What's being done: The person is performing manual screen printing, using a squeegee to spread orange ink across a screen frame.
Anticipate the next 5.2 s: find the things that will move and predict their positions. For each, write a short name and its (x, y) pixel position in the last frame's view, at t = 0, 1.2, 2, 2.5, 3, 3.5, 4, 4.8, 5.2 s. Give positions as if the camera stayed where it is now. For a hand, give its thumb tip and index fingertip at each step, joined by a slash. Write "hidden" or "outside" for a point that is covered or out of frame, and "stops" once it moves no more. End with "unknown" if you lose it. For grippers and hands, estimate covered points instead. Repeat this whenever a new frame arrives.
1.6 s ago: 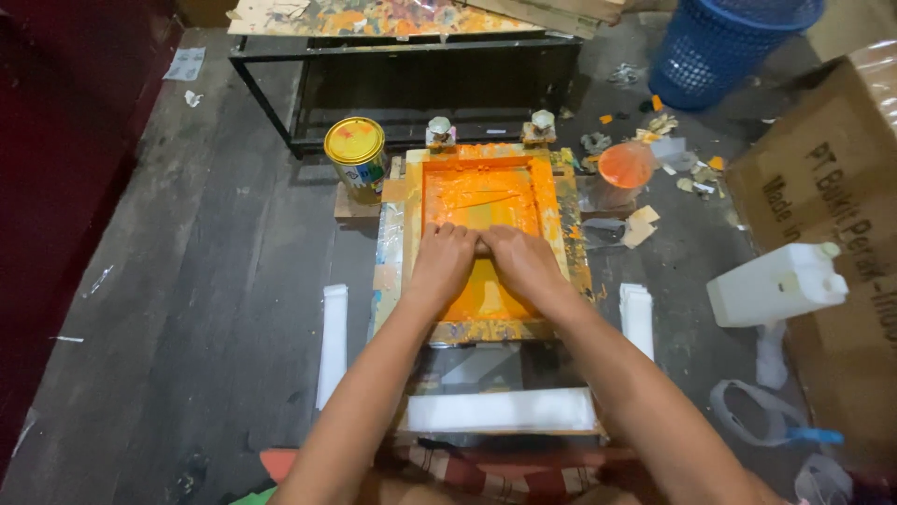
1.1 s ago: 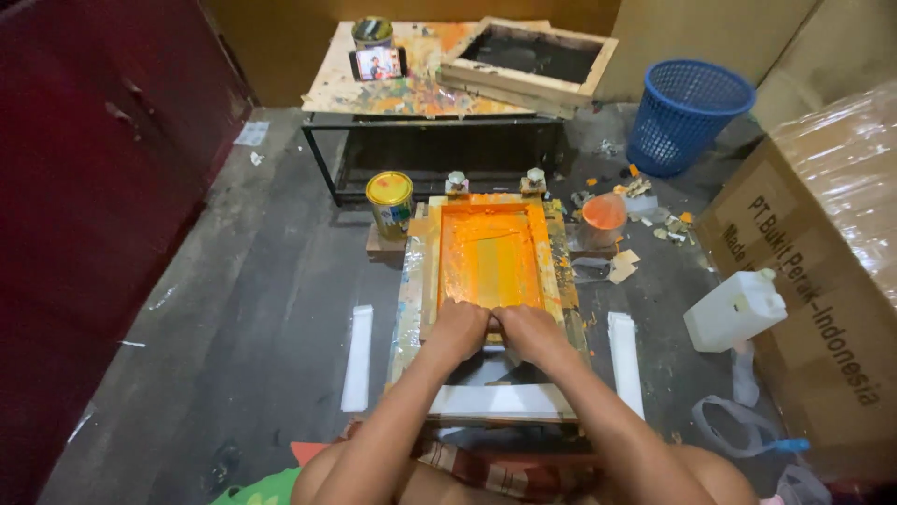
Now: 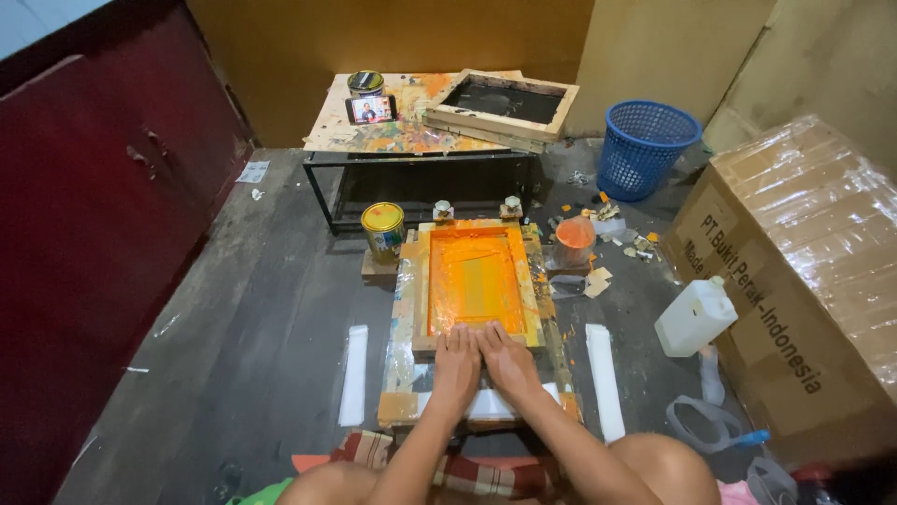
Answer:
wooden squeegee: (475, 332) (477, 325) (475, 280) (472, 252) (476, 304) (480, 335) (478, 325) stops
left hand: (472, 347)/(474, 330) (475, 354)/(475, 327) (467, 284)/(470, 281) (465, 251)/(465, 247) (465, 310)/(468, 307) (468, 345)/(470, 336) (473, 367)/(473, 333) (477, 357)/(475, 323) (477, 353)/(477, 323)
right hand: (488, 351)/(478, 330) (489, 352)/(481, 332) (488, 283)/(477, 277) (478, 256)/(470, 246) (489, 307)/(481, 310) (495, 335)/(484, 339) (494, 351)/(479, 329) (488, 356)/(484, 322) (493, 349)/(479, 323)

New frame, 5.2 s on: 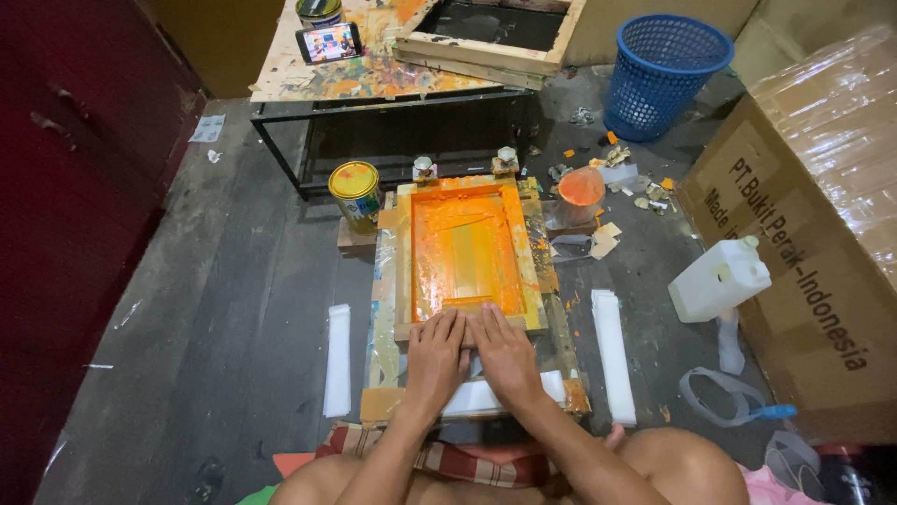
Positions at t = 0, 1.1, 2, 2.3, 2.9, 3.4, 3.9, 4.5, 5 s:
wooden squeegee: (469, 313) (471, 317) (457, 242) (456, 230) (461, 293) (465, 327) (464, 317) stops
left hand: (466, 347)/(465, 314) (460, 333)/(468, 307) (446, 243)/(452, 233) (448, 228)/(452, 223) (446, 301)/(454, 294) (452, 338)/(459, 327) (456, 353)/(457, 323) (466, 352)/(460, 320) (465, 352)/(460, 318)
right hand: (486, 343)/(468, 314) (481, 334)/(473, 317) (470, 253)/(457, 233) (465, 236)/(458, 223) (482, 303)/(476, 302) (486, 339)/(472, 332) (479, 354)/(472, 319) (475, 351)/(475, 315) (473, 349)/(472, 313)

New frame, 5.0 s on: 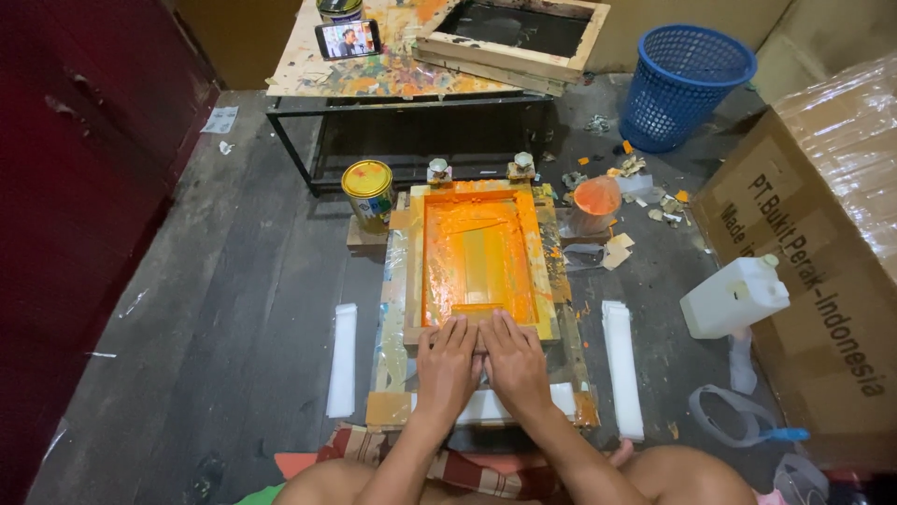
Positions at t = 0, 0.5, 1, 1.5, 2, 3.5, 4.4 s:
wooden squeegee: (476, 318) (476, 318) (475, 322) (476, 306) (472, 250) (479, 337) (479, 335)
left hand: (477, 357)/(473, 324) (473, 355)/(471, 322) (470, 349)/(471, 318) (466, 308)/(474, 293) (462, 247)/(468, 239) (469, 340)/(473, 341) (478, 369)/(474, 333)
right hand: (485, 355)/(485, 318) (487, 354)/(484, 318) (489, 355)/(481, 318) (489, 318)/(473, 291) (481, 257)/(469, 239) (494, 345)/(482, 340) (494, 368)/(483, 335)

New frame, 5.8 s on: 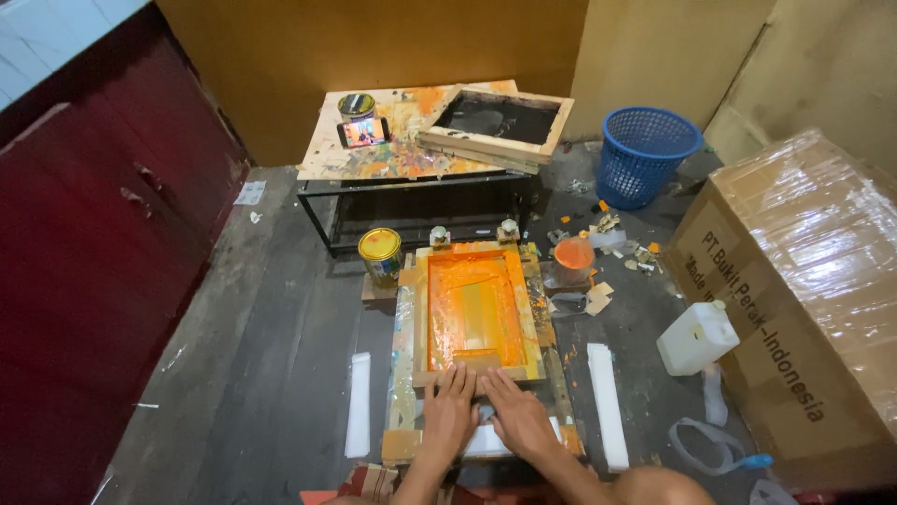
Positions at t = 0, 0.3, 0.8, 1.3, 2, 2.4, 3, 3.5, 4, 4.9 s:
wooden squeegee: (476, 366) (478, 366) (476, 363) (470, 327) (469, 291) (474, 351) (472, 368) stops
left hand: (473, 408)/(471, 372) (474, 410)/(472, 371) (472, 394)/(470, 363) (458, 340)/(463, 311) (460, 290)/(462, 290) (462, 357)/(464, 354) (463, 380)/(463, 376) (472, 401)/(469, 371) stops
right hand: (496, 419)/(486, 377) (500, 411)/(489, 376) (493, 395)/(485, 369) (484, 336)/(473, 314) (480, 300)/(468, 285) (488, 359)/(479, 354) (483, 386)/(477, 365) (486, 401)/(482, 373) stops

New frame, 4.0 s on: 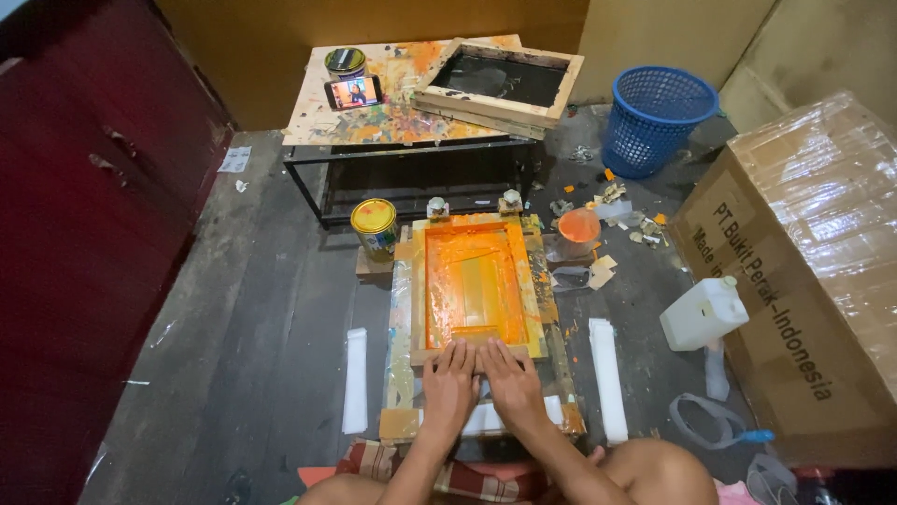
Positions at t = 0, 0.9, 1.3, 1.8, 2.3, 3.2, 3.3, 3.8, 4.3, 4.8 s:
wooden squeegee: (476, 342) (477, 345) (477, 343) (480, 346) (473, 282) (477, 315) (478, 330) (480, 351) stops
left hand: (475, 378)/(470, 344) (476, 379)/(472, 346) (473, 375)/(472, 345) (469, 350)/(476, 336) (464, 286)/(467, 275) (467, 327)/(469, 321) (466, 341)/(470, 334) (471, 367)/(474, 353) (479, 376)/(477, 345) (478, 381)/(476, 347)
right hand: (487, 379)/(483, 347) (489, 377)/(486, 346) (497, 375)/(486, 347) (495, 352)/(480, 339) (482, 290)/(471, 275) (494, 325)/(483, 319) (495, 335)/(487, 336) (494, 355)/(489, 359) (496, 377)/(490, 348) (491, 376)/(489, 347)

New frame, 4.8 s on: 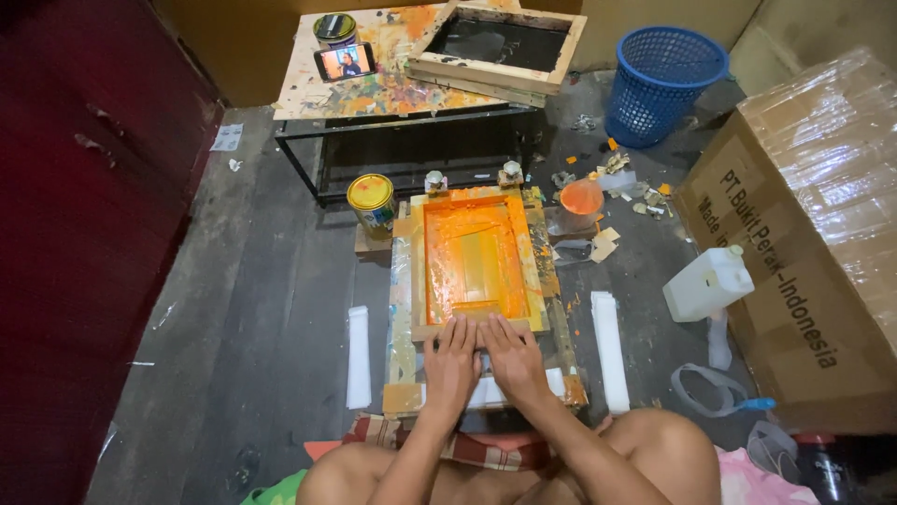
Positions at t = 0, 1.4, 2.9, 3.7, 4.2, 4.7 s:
wooden squeegee: (475, 320) (476, 319) (469, 231) (475, 302) (480, 320) (479, 315)
left hand: (475, 356)/(472, 322) (474, 357)/(472, 322) (461, 230)/(465, 222) (464, 307)/(469, 305) (477, 344)/(475, 324) (486, 349)/(476, 315)
right hand: (487, 351)/(484, 322) (495, 355)/(486, 321) (486, 243)/(471, 223) (490, 311)/(477, 299) (500, 346)/(487, 318) (491, 351)/(489, 319)

